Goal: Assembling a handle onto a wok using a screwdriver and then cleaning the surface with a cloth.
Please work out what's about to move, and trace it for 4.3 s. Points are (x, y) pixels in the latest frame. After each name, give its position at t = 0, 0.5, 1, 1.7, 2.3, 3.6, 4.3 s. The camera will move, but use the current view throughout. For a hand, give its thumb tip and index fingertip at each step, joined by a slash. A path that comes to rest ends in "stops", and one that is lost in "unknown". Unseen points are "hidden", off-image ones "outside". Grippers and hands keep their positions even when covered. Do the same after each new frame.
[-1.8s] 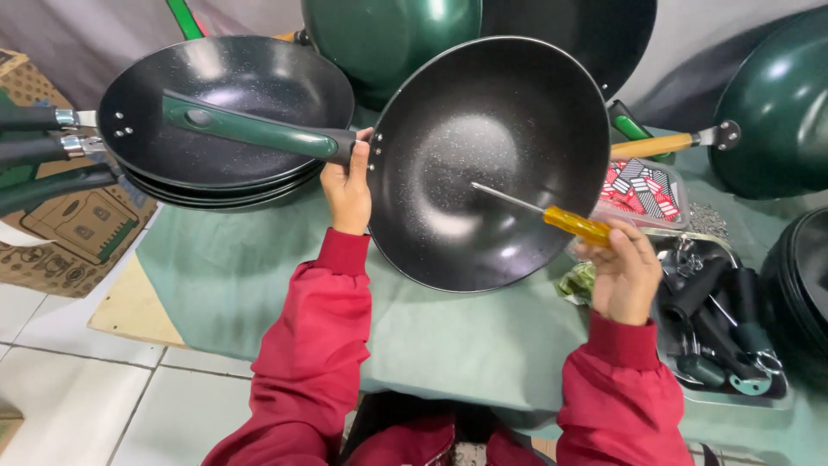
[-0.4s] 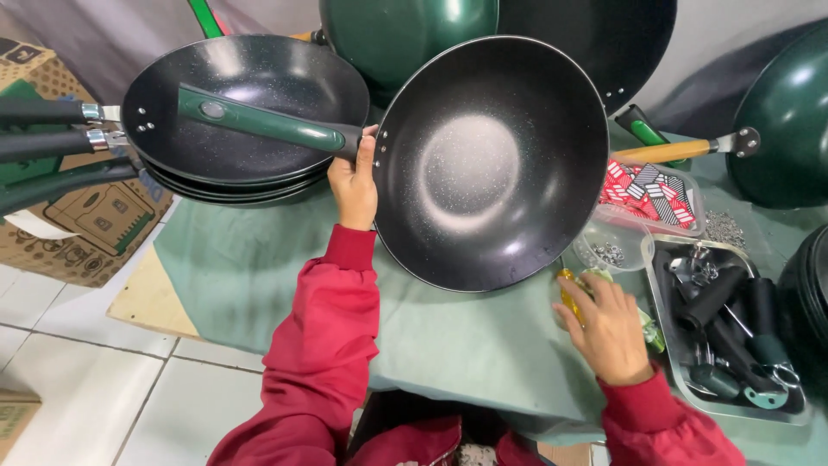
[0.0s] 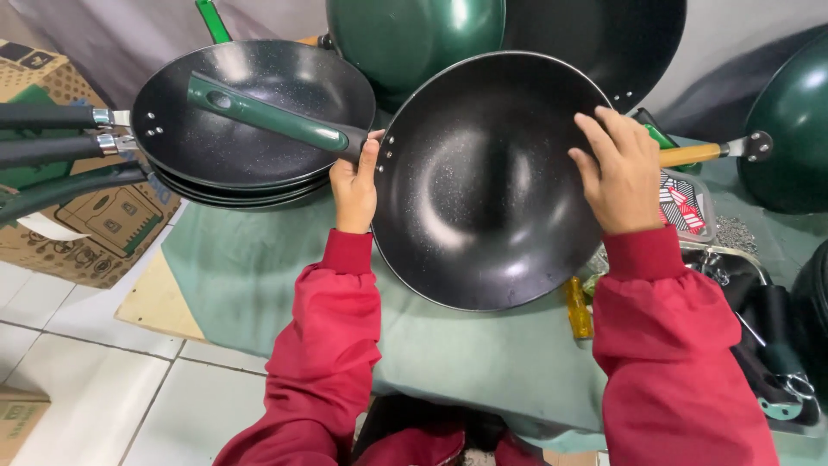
black wok with dark green handle: (489, 181) (504, 254) (519, 255) (518, 265) (491, 212) (472, 191) (478, 189)
left hand: (373, 143)/(381, 132) (408, 153)/(420, 149) (416, 194)/(429, 164) (415, 200)/(419, 182) (401, 184)/(385, 169) (384, 191)/(386, 176) (509, 187)/(506, 174)
right hand: (573, 147)/(578, 115) (492, 128)/(495, 113) (579, 145)/(586, 138) (601, 202)/(607, 185) (595, 207)/(603, 164) (523, 277)/(547, 245) (600, 304)/(591, 260)

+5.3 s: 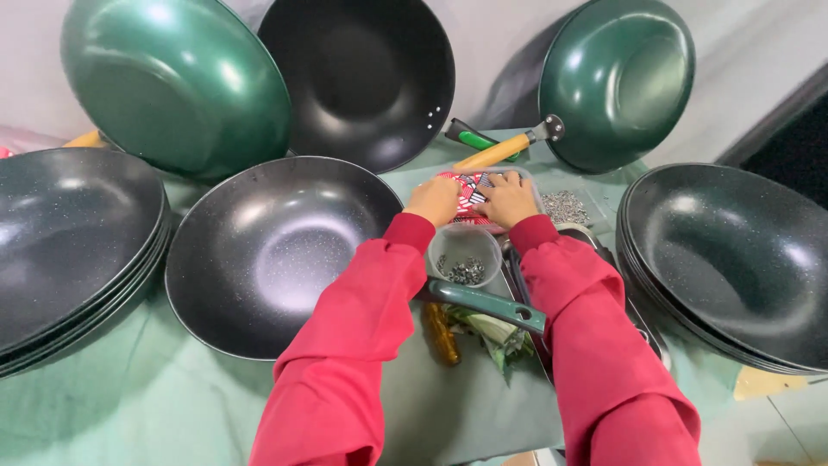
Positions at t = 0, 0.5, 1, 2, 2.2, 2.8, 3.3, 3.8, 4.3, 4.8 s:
black-and-white striped tag: hidden hidden (474, 215) (451, 254) (431, 299) (392, 407) (381, 397) (382, 395) (370, 413) (368, 423)
small metal ball chain: hidden hidden hidden (559, 205) (531, 247) (455, 373) (433, 388) (429, 396) (407, 418) (413, 427)
left hand: (452, 198)/(455, 199) (485, 156)/(474, 174) (489, 197)/(490, 194) (463, 233)/(470, 238) (449, 280)/(457, 281) (404, 387)/(417, 380) (404, 398)/(411, 370) (414, 410)/(411, 401) (407, 433)/(384, 447) (402, 443)/(397, 451)
right hand: (474, 206)/(479, 187) (492, 177)/(486, 174) (563, 207)/(564, 209) (558, 184)/(556, 182) (538, 233)/(530, 230) (471, 361)/(456, 364) (441, 379)/(428, 378) (442, 396)/(432, 391) (416, 425)/(413, 413) (422, 431)/(423, 423)

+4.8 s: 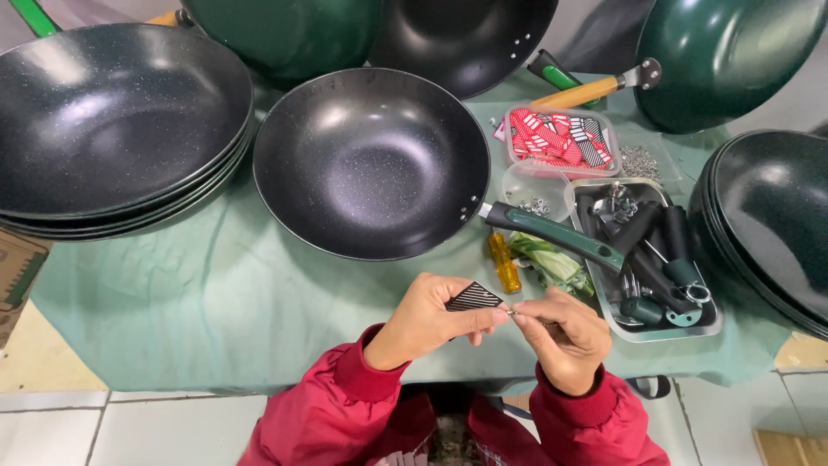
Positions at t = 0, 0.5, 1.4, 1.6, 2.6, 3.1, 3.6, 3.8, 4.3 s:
black-and-white striped tag: (471, 299) (469, 301) (473, 280) (473, 282) (471, 286) (472, 296) (479, 305) (479, 306) (487, 304)
small metal ball chain: (508, 309) (506, 309) (504, 284) (504, 285) (500, 288) (496, 286) (501, 282) stops
left hand: (504, 317)/(495, 325) (503, 318)/(494, 319) (497, 294)/(487, 298) (497, 294)/(488, 300) (496, 290)/(489, 297) (480, 281)/(502, 276) (491, 288)/(505, 282) (491, 283)/(501, 275) (492, 282)/(501, 276)
right hand: (517, 313)/(519, 306) (514, 311)/(517, 306) (530, 263)/(527, 256) (531, 264)/(527, 256) (502, 294)/(502, 285) (503, 286)/(506, 280) (502, 285)/(506, 281) (504, 285)/(508, 285) (510, 288)/(510, 288)

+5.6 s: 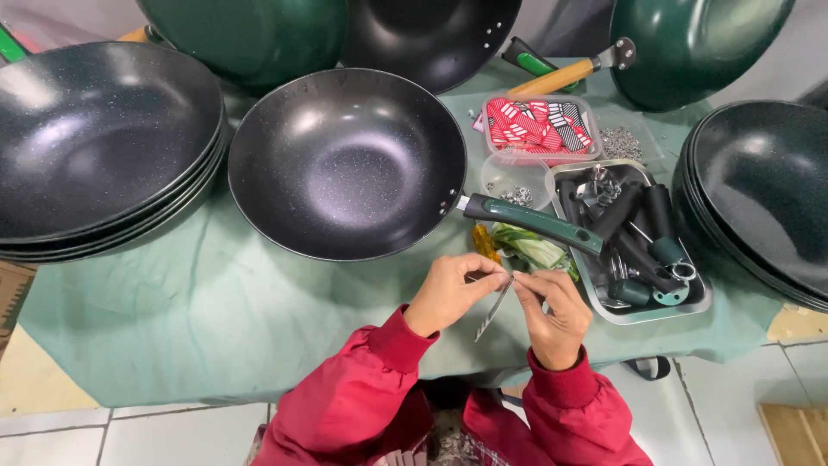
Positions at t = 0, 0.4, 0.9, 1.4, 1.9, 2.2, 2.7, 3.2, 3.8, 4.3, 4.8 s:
black-and-white striped tag: (493, 309) (522, 257) hidden hidden hidden hidden (547, 278) (545, 280) (557, 268) (568, 258) hidden
small metal ball chain: (510, 274) (517, 254) (548, 260) (557, 261) hidden hidden hidden hidden (571, 246) (567, 239) (571, 238)
left hand: (503, 277)/(506, 273) (499, 246)/(493, 249) (525, 253)/(518, 255) (548, 255)/(540, 257) (551, 258)/(543, 258) (560, 263)/(549, 263) (562, 268)/(550, 269) (558, 265)/(546, 272) (545, 260)/(538, 266) (548, 249)/(546, 256) (559, 245)/(554, 248)
right hand: (517, 277)/(518, 276) (545, 270)/(543, 263) (570, 258)/(574, 259) (569, 251)/(579, 232) (577, 263)/(582, 265) (576, 269)/(581, 274) (579, 255)/(587, 255) (594, 268)/(615, 241) (585, 247)/(591, 240) (573, 245)/(577, 241) (574, 242)/(579, 237)

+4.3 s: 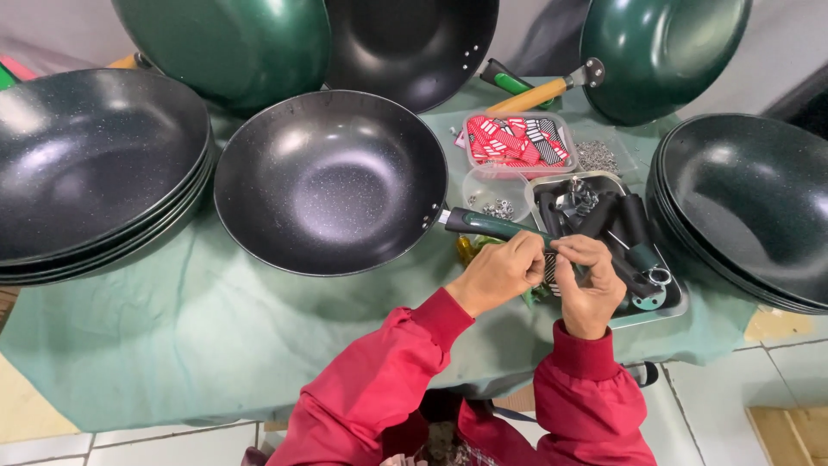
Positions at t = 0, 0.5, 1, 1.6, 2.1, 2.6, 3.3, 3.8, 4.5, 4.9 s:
black-and-white striped tag: (550, 265) hidden hidden (534, 282) (547, 281) (543, 282) (533, 286) stops
left hand: (531, 258)/(529, 264) (541, 253)/(536, 256) (555, 242)/(568, 216) (545, 237)/(546, 192) (561, 249)/(559, 247) (549, 244)/(544, 249) stops
right hand: (554, 253)/(558, 248) (555, 250)/(559, 244) (560, 250)/(573, 233) (554, 246)/(556, 244) (567, 248)/(567, 248) (563, 248)/(570, 233) (560, 246)/(563, 239) (564, 249)/(589, 223) (559, 247)/(565, 238) (561, 245)/(569, 239)

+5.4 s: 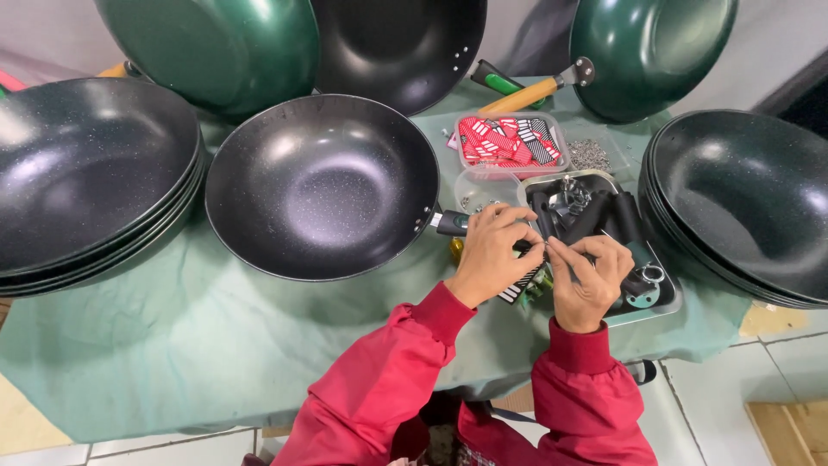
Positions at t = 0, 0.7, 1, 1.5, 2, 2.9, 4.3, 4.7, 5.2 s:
black-and-white striped tag: (519, 282) (521, 255) (515, 280) (543, 276) (543, 273) (543, 273) hidden hidden hidden
green patterned cloth: (536, 283) (536, 283) (536, 283) (536, 283) (478, 259) (481, 233) (475, 214) (479, 220) (431, 216)
left hand: (540, 243)/(534, 249) (537, 243)/(535, 246) (537, 242)/(533, 244) (512, 237)/(507, 233) (399, 261)/(393, 251) (394, 263)/(389, 262) stops
right hand: (551, 238)/(553, 238) (551, 240)/(550, 243) (552, 241)/(553, 242) (565, 235)/(568, 226) (502, 265)/(489, 242) (501, 208)/(498, 193) (481, 200)/(485, 192) (501, 224)/(496, 205) (476, 222)/(452, 208)

